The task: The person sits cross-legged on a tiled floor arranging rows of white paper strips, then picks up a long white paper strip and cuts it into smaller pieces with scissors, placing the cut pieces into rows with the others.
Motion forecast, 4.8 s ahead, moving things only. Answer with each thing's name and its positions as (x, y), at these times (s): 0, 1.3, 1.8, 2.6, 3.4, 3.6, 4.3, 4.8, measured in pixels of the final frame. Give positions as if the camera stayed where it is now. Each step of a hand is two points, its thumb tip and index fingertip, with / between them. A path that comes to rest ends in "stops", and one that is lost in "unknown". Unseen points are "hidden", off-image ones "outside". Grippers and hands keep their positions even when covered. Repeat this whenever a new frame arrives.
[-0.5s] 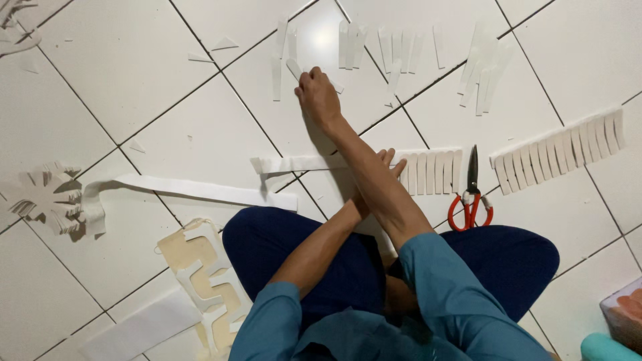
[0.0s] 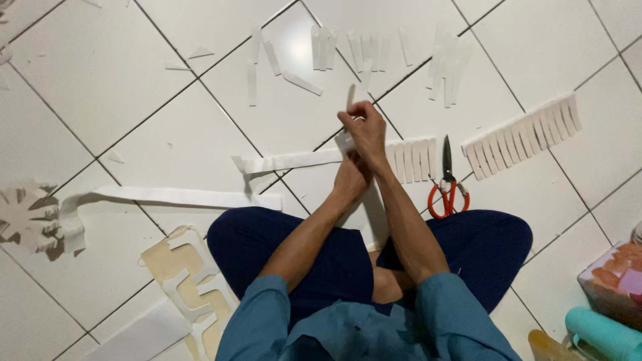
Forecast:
short white paper strip: (350, 98) (373, 167) (375, 170) (385, 167) stops
short white paper strip: (252, 84) (252, 84) (252, 84) (265, 97) (415, 172) (381, 176) (375, 175) (389, 181)
left hand: (373, 166)/(374, 154) (348, 161)/(349, 147) (352, 164)/(360, 149) (375, 171)/(371, 146) (351, 150)/(355, 142) (349, 151)/(347, 142) (340, 153)/(342, 150) (343, 166)/(353, 150)
right hand: (341, 113)/(349, 112) (364, 169)/(366, 164) (363, 153)/(370, 156) (269, 103)/(273, 93) (393, 162)/(399, 156) (367, 166)/(370, 162) (357, 168)/(358, 164) (361, 163)/(365, 167)

